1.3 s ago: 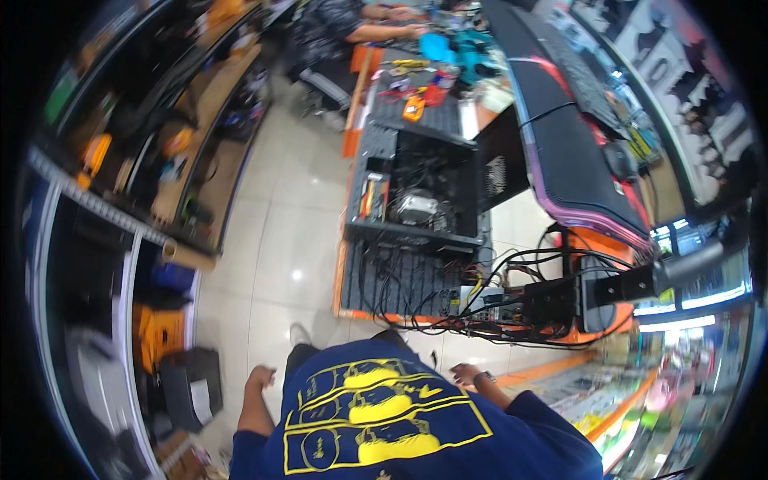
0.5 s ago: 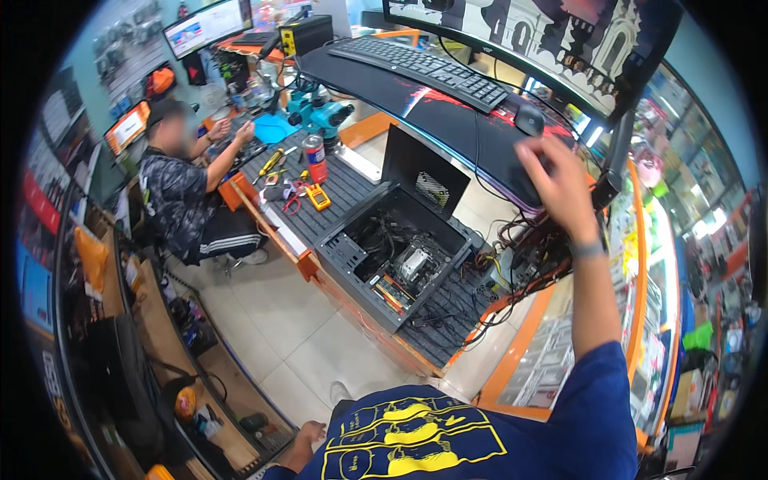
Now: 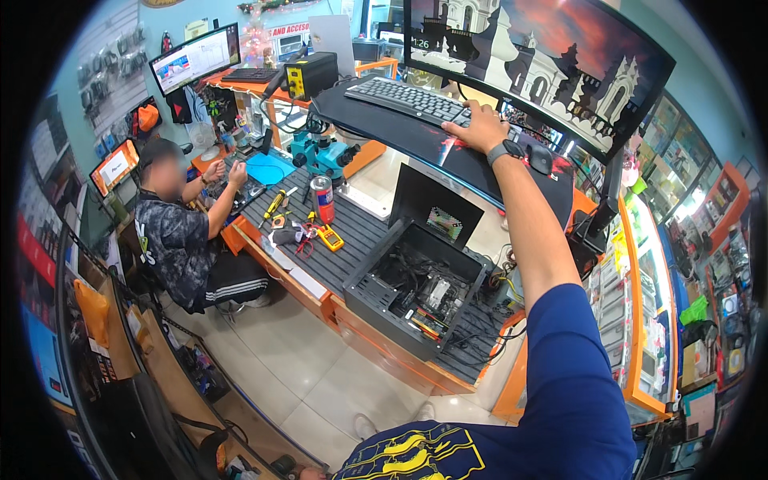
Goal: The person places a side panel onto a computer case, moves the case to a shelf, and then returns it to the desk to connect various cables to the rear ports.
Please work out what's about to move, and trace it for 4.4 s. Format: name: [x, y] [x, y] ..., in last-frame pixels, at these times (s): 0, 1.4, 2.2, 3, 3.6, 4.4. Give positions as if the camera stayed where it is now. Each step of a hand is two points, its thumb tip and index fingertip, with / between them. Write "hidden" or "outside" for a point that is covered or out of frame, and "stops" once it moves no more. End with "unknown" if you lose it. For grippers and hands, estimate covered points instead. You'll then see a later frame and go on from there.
left hand: [321, 460]/[323, 462] [299, 404]/[296, 406] [296, 396]/[293, 399] [293, 403]/[289, 406] [307, 349]/[310, 354] [363, 263]/[351, 259]
right hand: [445, 125]/[468, 105] [538, 158]/[548, 147] [540, 159]/[549, 149] [539, 155]/[553, 145] [539, 239]/[538, 236] [438, 359]/[443, 358]

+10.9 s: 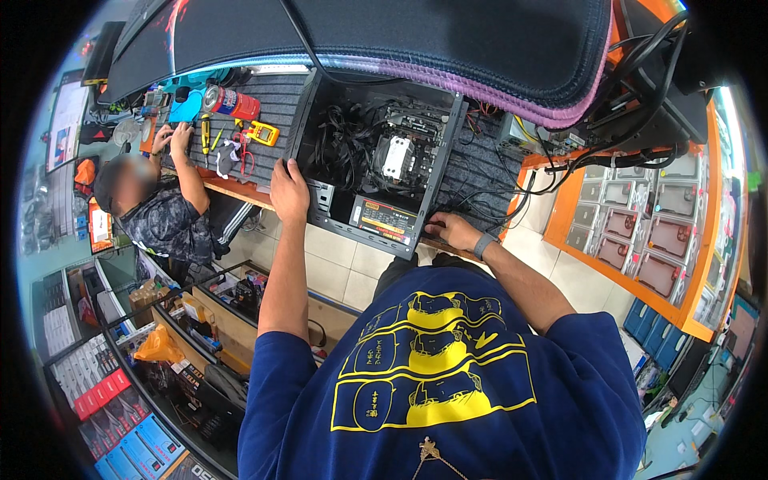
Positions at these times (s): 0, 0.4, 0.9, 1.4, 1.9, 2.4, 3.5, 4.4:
left hand: [291, 161]/[280, 160] [291, 161]/[279, 160] [292, 161]/[280, 161] [291, 161]/[280, 161] [292, 160]/[281, 160] [298, 159]/[285, 158] [315, 175]/[295, 152] [316, 176]/[298, 153]

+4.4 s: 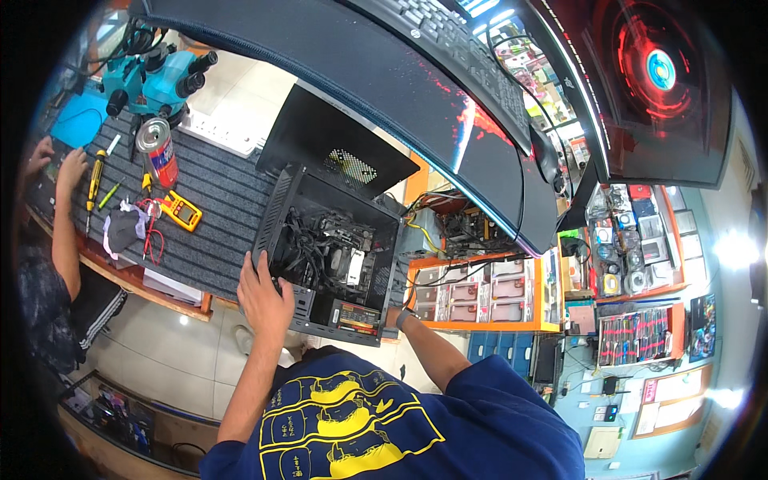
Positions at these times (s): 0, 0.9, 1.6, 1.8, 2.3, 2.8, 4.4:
black wired mouse: [546, 156] [546, 156] [528, 124] [532, 132] [533, 132] [517, 134] [476, 121]
left hand: [277, 280]/[260, 252] [268, 277]/[250, 251] [269, 271]/[252, 244] [260, 251]/[242, 231] [264, 253]/[240, 241] [266, 254]/[244, 243] [254, 253]/[231, 241]
right hand: [375, 320]/[367, 315] [426, 310]/[424, 308] [531, 135]/[535, 116] [531, 142]/[533, 125] [534, 143]/[539, 126] [529, 146]/[535, 128] [354, 325]/[353, 313]

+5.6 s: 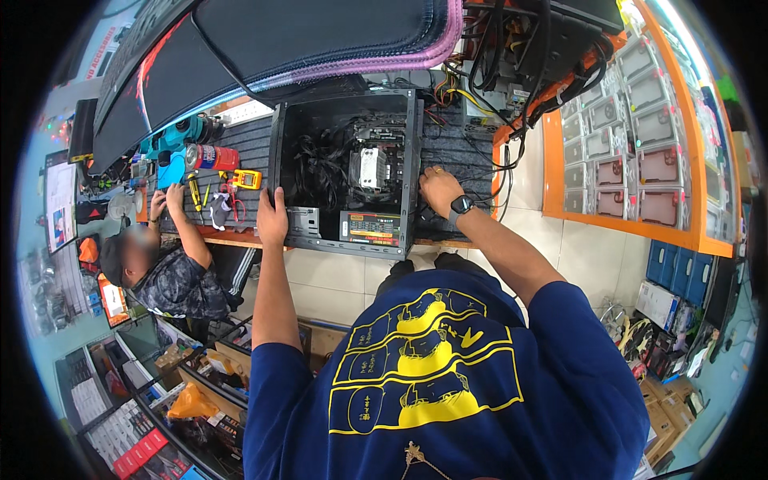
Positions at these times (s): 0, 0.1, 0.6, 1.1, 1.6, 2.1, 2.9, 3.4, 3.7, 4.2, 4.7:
black vented side panel: [270, 85] [270, 85] [270, 85] [270, 85] [270, 85] [270, 85] [270, 85] [286, 85] [255, 108] [279, 215] [353, 180]
black cable with plug: [422, 180] [421, 180] [438, 185] [437, 190] [437, 190] hidden hidden hidden hidden hidden hidden
thin black cable with plug: hidden hidden hidden [423, 144] [451, 155] [444, 151] hidden hidden hidden hidden hidden
left hand: [278, 189]/[264, 189] [278, 190]/[263, 190] [278, 190]/[264, 189] [277, 191]/[265, 191] [280, 188]/[267, 188] [284, 221]/[277, 221] [250, 104]/[235, 90] [254, 65]/[247, 42] [218, 112]/[217, 100] [244, 265]/[242, 257] [296, 241]/[291, 217]
right hand: [424, 189]/[427, 183] [427, 188]/[427, 184] [444, 190]/[444, 187] [429, 159]/[429, 161] [455, 158]/[459, 158] [429, 230]/[433, 219] [455, 247]/[465, 220] [468, 303]/[475, 279] [460, 257]/[446, 238] [380, 179]/[378, 157] [439, 190]/[444, 164]

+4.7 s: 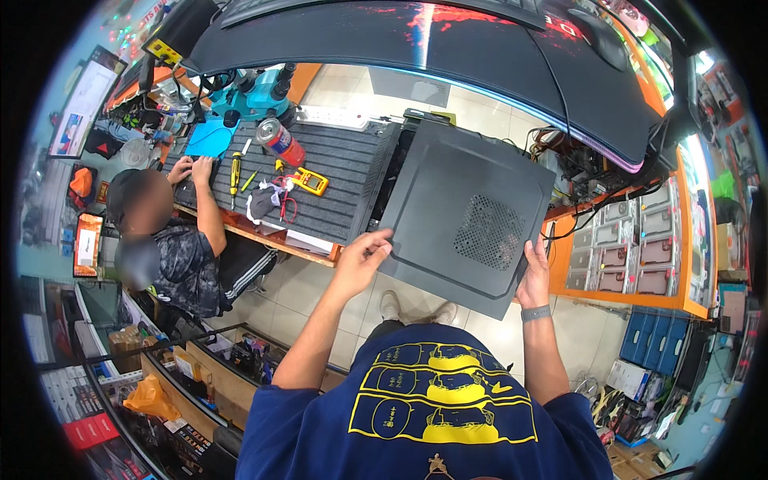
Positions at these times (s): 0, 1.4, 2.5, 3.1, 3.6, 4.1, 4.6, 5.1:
black vented side panel: [462, 216] [452, 212] [439, 207] [440, 207] [440, 210] [444, 208] [494, 246] [512, 257]
left hand: [390, 255]/[385, 230] [392, 239]/[372, 213] [384, 192]/[376, 182] [395, 168]/[384, 163] [409, 134]/[404, 122] [409, 128]/[406, 126] [401, 128]/[393, 129] [414, 123]/[408, 131]
right hand: [527, 243]/[529, 225] [506, 227]/[515, 217] [498, 213]/[520, 198] unknown

